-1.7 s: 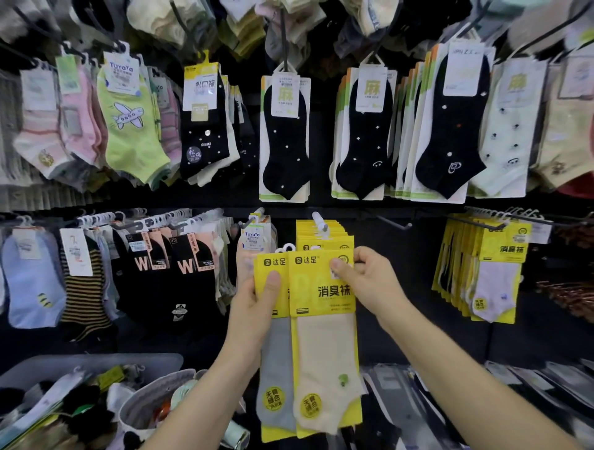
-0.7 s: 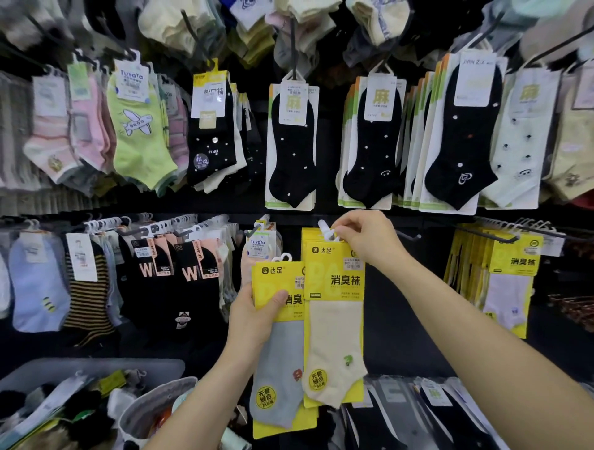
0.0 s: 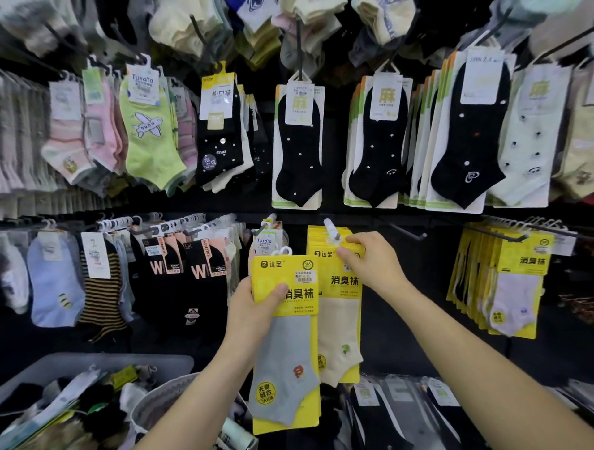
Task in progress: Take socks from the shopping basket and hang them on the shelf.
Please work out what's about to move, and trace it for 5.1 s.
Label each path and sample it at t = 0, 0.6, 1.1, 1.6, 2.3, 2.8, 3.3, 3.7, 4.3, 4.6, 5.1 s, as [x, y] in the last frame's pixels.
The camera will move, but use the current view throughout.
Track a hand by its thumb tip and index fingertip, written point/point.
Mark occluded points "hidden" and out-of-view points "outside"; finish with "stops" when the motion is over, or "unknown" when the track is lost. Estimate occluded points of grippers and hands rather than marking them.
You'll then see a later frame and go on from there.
cream socks on yellow card: [338, 315] [361, 326] hidden hidden hidden hidden hidden hidden hidden hidden hidden
gray socks on yellow card: [285, 343] [321, 356] [334, 325] [334, 316] [357, 320] hidden hidden hidden hidden hidden hidden
cream socks on yellow card: hidden hidden [289, 353] [255, 348] [318, 339] [338, 318] [333, 317] [334, 313] [337, 315] [332, 318] [329, 319]
left hand: [282, 284]/[277, 279] [328, 299]/[317, 289] [282, 284]/[293, 287] [237, 282]/[247, 289] [315, 274]/[323, 280] [323, 261]/[321, 266] [330, 269]/[323, 255] [307, 230]/[334, 239] [301, 252]/[334, 258] [299, 275]/[340, 286] outside
right hand: [338, 248]/[346, 236] [341, 252]/[340, 258] [344, 230]/[343, 239] [339, 245]/[349, 236] [335, 260]/[335, 265] [338, 231]/[340, 237] [340, 265]/[343, 249] [331, 260]/[351, 236] [329, 283]/[351, 253] [322, 312]/[340, 284] outside

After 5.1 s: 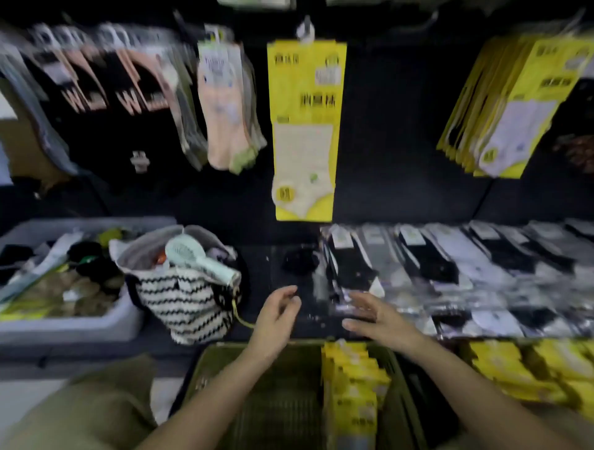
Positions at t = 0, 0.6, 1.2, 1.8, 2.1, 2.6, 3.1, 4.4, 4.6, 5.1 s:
gray socks on yellow card: [355, 429] [362, 449] [365, 432] outside [352, 436] outside [323, 435] [312, 223] [313, 161] [301, 138]
white butterfly socks on yellow card: hidden hidden hidden hidden hidden [318, 412] [323, 419] [271, 247] [263, 197] [233, 174]
left hand: [299, 302]/[301, 291] [351, 406]/[341, 388] [343, 390]/[345, 383] [352, 412]/[342, 382] [329, 402]/[324, 379] [307, 427]/[295, 389] [312, 425]/[306, 396] [286, 161]/[290, 154] [264, 110]/[274, 97] [206, 94]/[219, 94]
right hand: [342, 332]/[345, 304] [383, 393]/[379, 372] [382, 390]/[379, 367] [374, 419]/[370, 373] [352, 413]/[353, 368] [326, 432]/[327, 386] [327, 428]/[332, 395] [336, 153]/[332, 155] [336, 95]/[330, 101] [328, 65]/[325, 78]

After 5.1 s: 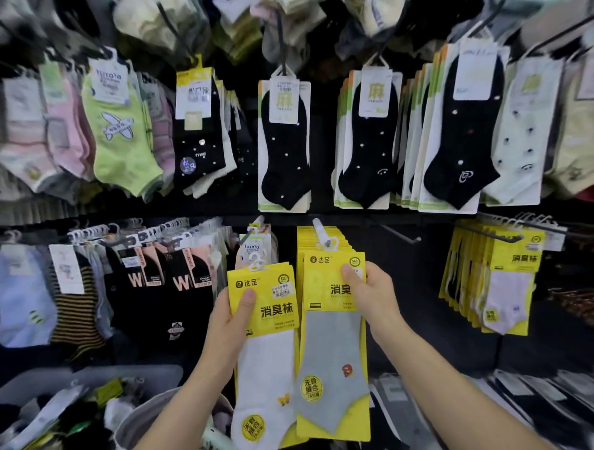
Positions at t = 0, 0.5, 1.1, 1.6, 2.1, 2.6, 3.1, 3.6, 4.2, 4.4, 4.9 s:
gray socks on yellow card: [333, 345] [324, 321] [354, 343] [354, 343] hidden hidden hidden hidden hidden hidden hidden
white butterfly socks on yellow card: [265, 357] [252, 357] [308, 358] [312, 362] [313, 364] [329, 340] [329, 323] [342, 259] hidden hidden hidden
lilac socks on yellow card: hidden hidden hidden hidden hidden [256, 367] [270, 365] [331, 369] [325, 344] [317, 329] [321, 325]
cream socks on yellow card: hidden hidden hidden hidden hidden hidden hidden hidden [283, 365] [266, 362] [265, 362]
left hand: [250, 290]/[258, 285] [234, 288]/[241, 284] [295, 281]/[299, 271] [302, 284]/[306, 277] [296, 282]/[306, 286] [235, 290]/[248, 293] [247, 282]/[260, 284] [309, 294]/[306, 283] [280, 289]/[293, 283] [249, 295]/[259, 294] [250, 293]/[255, 293]
right hand: [344, 264]/[341, 272] [335, 261]/[339, 273] [315, 275]/[329, 283] [335, 255]/[330, 256] [329, 259]/[330, 265] [330, 239]/[328, 248] [320, 248]/[331, 254] [332, 280]/[343, 276] [339, 238]/[339, 244] [332, 232]/[332, 239] [322, 238]/[324, 239]

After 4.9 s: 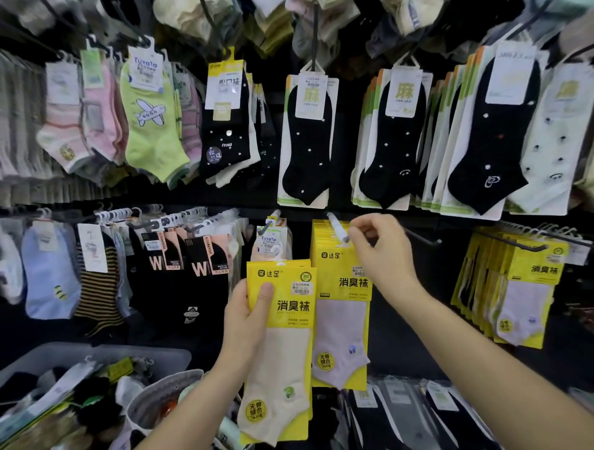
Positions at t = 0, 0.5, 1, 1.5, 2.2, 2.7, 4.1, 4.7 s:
lilac socks on yellow card: [341, 317] [374, 351] [374, 351] hidden hidden hidden hidden hidden
cream socks on yellow card: [278, 351] [324, 355] [331, 355] [339, 322] [367, 348] hidden hidden hidden
plain black socks on yellow card: hidden hidden hidden [283, 351] [331, 354] [342, 335] [336, 314] [336, 314]
left hand: [267, 283]/[272, 283] [328, 293]/[320, 285] [334, 296]/[322, 288] [273, 289]/[276, 292] [336, 288]/[332, 287] [326, 273]/[318, 277] [325, 397]/[308, 376] outside
right hand: [341, 234]/[343, 235] [346, 267]/[345, 270] [351, 267]/[352, 276] [347, 226]/[346, 237] [348, 259]/[350, 265] [348, 239]/[351, 248] [373, 418]/[386, 386] outside

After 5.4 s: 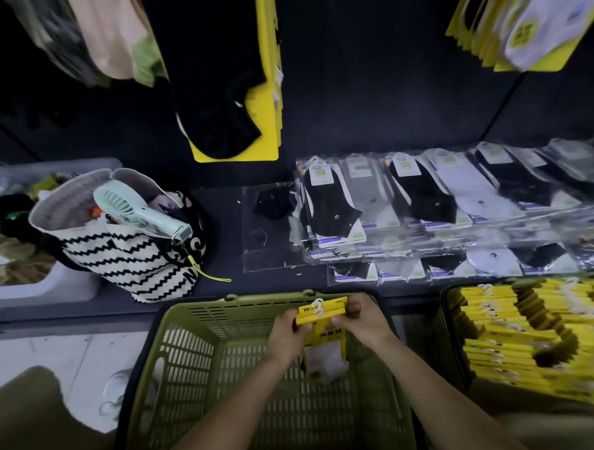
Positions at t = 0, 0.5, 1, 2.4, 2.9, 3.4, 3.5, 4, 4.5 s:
pink socks on yellow card: [325, 345] [291, 330] [235, 204] outside outside outside hidden hidden hidden
black socks on yellow card: hidden hidden [175, 214] [33, 100] [119, 82] [182, 52] [172, 17] outside outside
black socks with emblem on yellow card: hidden hidden [206, 62] outside outside [140, 109] [128, 98] [100, 107] [200, 81]
left hand: [307, 323]/[302, 315] [274, 259]/[273, 247] [122, 64]/[146, 62] outside outside outside outside outside outside
right hand: [330, 321]/[343, 306] [311, 257]/[320, 247] [285, 71]/[292, 67] outside outside outside outside outside outside

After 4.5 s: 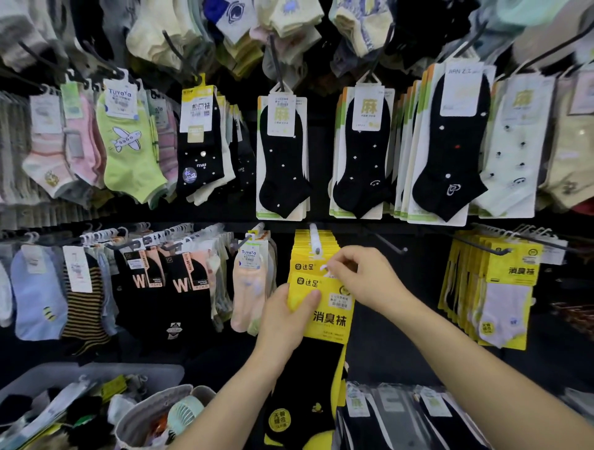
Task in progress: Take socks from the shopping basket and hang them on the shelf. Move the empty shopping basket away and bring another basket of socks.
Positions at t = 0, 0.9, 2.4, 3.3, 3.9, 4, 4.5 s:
black socks with emblem on yellow card: [308, 362] [311, 336] [318, 336] [319, 334] [318, 341] stops
left hand: [317, 289]/[317, 288] [307, 282]/[296, 269] [311, 267]/[302, 248] [312, 337]/[313, 323] outside outside outside
right hand: [326, 261]/[323, 272] [323, 251]/[332, 242] [307, 279]/[320, 254] [313, 351]/[325, 325] outside outside outside

